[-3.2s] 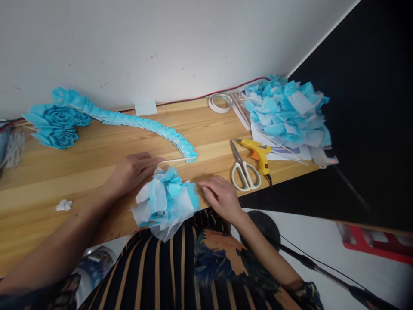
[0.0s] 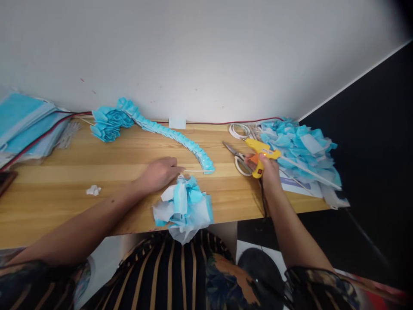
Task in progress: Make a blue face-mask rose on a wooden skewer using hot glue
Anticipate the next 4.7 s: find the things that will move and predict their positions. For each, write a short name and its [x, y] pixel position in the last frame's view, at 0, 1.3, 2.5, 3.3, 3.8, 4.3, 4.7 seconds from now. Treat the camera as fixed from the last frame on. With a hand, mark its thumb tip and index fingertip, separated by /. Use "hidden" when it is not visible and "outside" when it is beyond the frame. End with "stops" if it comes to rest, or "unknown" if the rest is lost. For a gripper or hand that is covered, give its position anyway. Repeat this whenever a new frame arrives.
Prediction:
yellow hot glue gun: [261, 152] [239, 161] [240, 161] [236, 164] [238, 164] [256, 144] [253, 139]
white-handled scissors: [238, 158] [226, 147] stops
right hand: [256, 151]/[252, 154] [236, 159]/[224, 159] [234, 162]/[224, 161] [231, 167]/[222, 164] [232, 170]/[223, 162] [271, 132]/[252, 145] [249, 144]/[245, 137]

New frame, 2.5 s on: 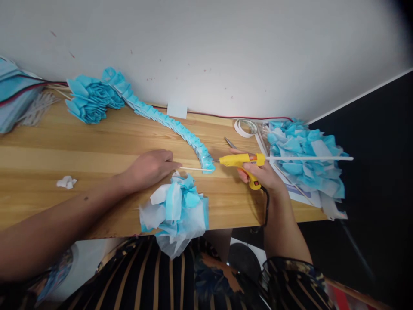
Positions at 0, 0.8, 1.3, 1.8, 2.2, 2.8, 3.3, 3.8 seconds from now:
yellow hot glue gun: [245, 163] [240, 165] [242, 165] [265, 145] [263, 139] [256, 140] [252, 129] [246, 132]
left hand: [179, 164]/[166, 170] [178, 165]/[166, 170] [178, 165]/[166, 171] [178, 164]/[166, 170] [179, 166]/[169, 170] [175, 166]/[177, 167] stops
right hand: [239, 164]/[227, 160] [234, 168]/[223, 163] [235, 172]/[225, 161] [284, 133]/[259, 146] [259, 144]/[254, 135] [252, 145]/[246, 139] [250, 129]/[243, 131] [236, 137]/[232, 135]

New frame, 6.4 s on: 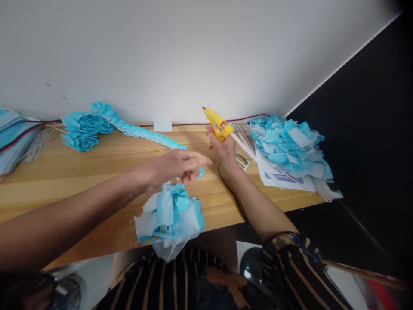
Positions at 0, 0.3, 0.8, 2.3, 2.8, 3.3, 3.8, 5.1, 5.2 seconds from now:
yellow hot glue gun: [219, 125] [224, 124] [211, 131] [229, 141] [227, 140] [227, 142] [224, 147] [219, 150] [220, 150]
left hand: [207, 161]/[208, 169] [157, 164]/[155, 169] [151, 177]/[152, 178] [154, 176]/[156, 174] [153, 176]/[154, 174] [153, 175]/[147, 178] [152, 174]/[153, 177] stops
right hand: [209, 130]/[209, 127] [217, 126]/[213, 129] [213, 127]/[204, 138] [229, 137]/[223, 144] [225, 140]/[221, 141] [226, 139]/[221, 141] [220, 145]/[216, 146] [218, 148]/[214, 153] [219, 149]/[214, 154]

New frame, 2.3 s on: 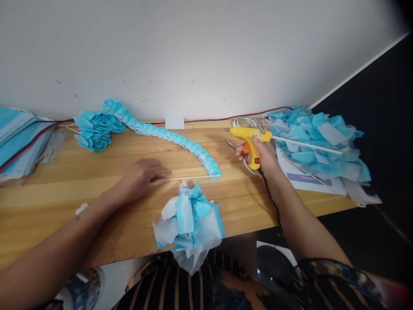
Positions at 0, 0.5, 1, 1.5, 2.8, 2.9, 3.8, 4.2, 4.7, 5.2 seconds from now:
yellow hot glue gun: [250, 139] [249, 139] [249, 140] [246, 146] [241, 150] [243, 150] [246, 147] stops
left hand: [168, 178]/[169, 175] [168, 178]/[168, 174] [167, 176]/[161, 179] [167, 176]/[167, 178] [168, 177]/[168, 175] [168, 177]/[168, 176] [167, 176]/[167, 175] [167, 176]/[167, 175] [166, 173]/[167, 171] [166, 174]/[167, 171]
right hand: [251, 135]/[241, 142] [248, 139]/[241, 139] [249, 138]/[240, 139] [242, 145]/[236, 145] [241, 149]/[234, 153] [242, 149]/[233, 154] [253, 143]/[237, 155] [256, 140]/[236, 149] [257, 135]/[240, 145] [255, 141]/[240, 148]

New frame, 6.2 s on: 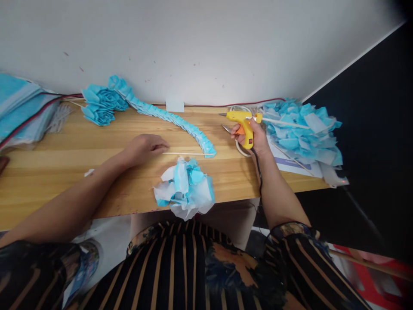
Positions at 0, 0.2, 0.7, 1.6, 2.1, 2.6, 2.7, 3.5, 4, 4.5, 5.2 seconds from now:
yellow hot glue gun: [244, 121] [243, 121] [247, 120] [240, 129] [242, 121] [242, 121] [240, 123] stops
left hand: [167, 148]/[168, 148] [167, 148]/[168, 148] [167, 148]/[168, 149] [167, 148]/[168, 149] [167, 148]/[169, 150] [168, 152]/[169, 153] [169, 152]/[169, 153] [139, 130]/[138, 133] [137, 159]/[134, 163] [112, 139]/[107, 145] [77, 160]/[75, 178]
right hand: [251, 114]/[238, 123] [252, 113]/[239, 123] [254, 114]/[240, 122] [242, 125]/[234, 132] [246, 113]/[235, 125] [246, 115]/[236, 124] [243, 115]/[235, 125] [242, 116]/[234, 123] stops

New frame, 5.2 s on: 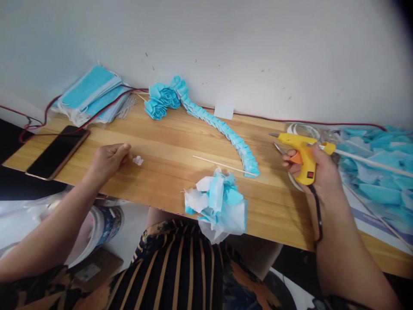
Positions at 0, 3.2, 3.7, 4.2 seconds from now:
yellow hot glue gun: [303, 150] [271, 135] stops
left hand: [131, 147]/[126, 161] [131, 142]/[128, 137] [125, 147]/[122, 144] [129, 146]/[131, 145]
right hand: [308, 140]/[296, 144] [277, 121]/[259, 136] [275, 122]/[258, 137] [271, 124]/[257, 135]

